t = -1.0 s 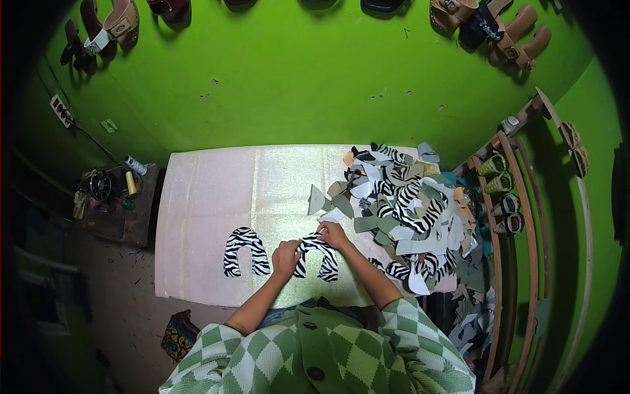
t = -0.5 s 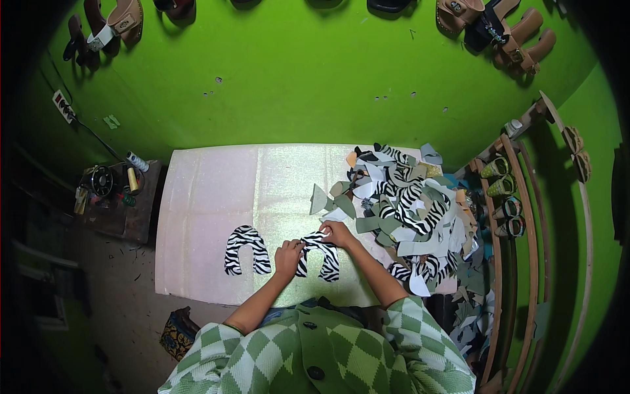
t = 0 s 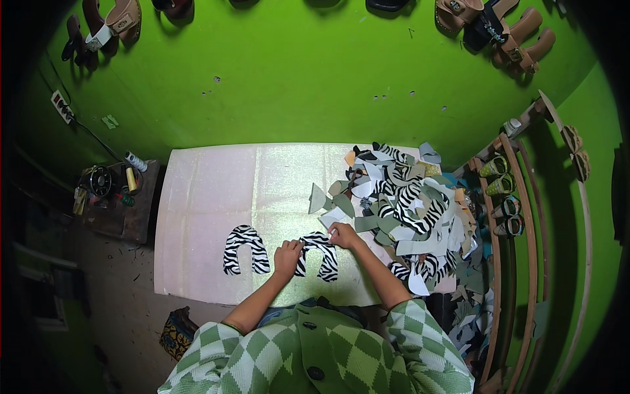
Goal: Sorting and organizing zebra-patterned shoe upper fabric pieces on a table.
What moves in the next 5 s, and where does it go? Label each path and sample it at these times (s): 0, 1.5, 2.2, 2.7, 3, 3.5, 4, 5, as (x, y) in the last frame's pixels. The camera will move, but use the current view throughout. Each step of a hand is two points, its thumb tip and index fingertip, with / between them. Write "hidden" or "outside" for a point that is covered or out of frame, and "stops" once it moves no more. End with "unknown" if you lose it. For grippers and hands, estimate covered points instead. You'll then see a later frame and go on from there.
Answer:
right hand: (329, 243)/(330, 232) (333, 247)/(333, 242) (331, 247)/(333, 243) (331, 246)/(334, 242) (331, 246)/(334, 242) (327, 255)/(324, 246) (325, 259)/(322, 247) (329, 260)/(338, 249)

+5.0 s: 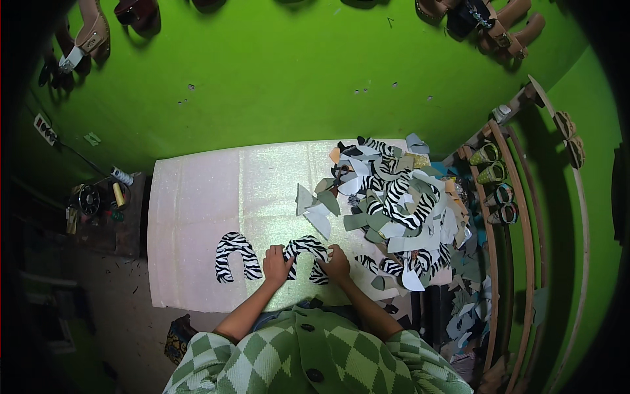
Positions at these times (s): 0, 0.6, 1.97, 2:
zebra-patterned fabric piece: (306, 245) (305, 239) (242, 242) (242, 243)
left hand: (293, 260)/(284, 248) (293, 253)/(281, 242) (226, 254)/(222, 251) (226, 255)/(221, 251)
right hand: (321, 260)/(330, 248) (321, 250)/(328, 237) (260, 249)/(263, 245) (260, 249)/(263, 245)

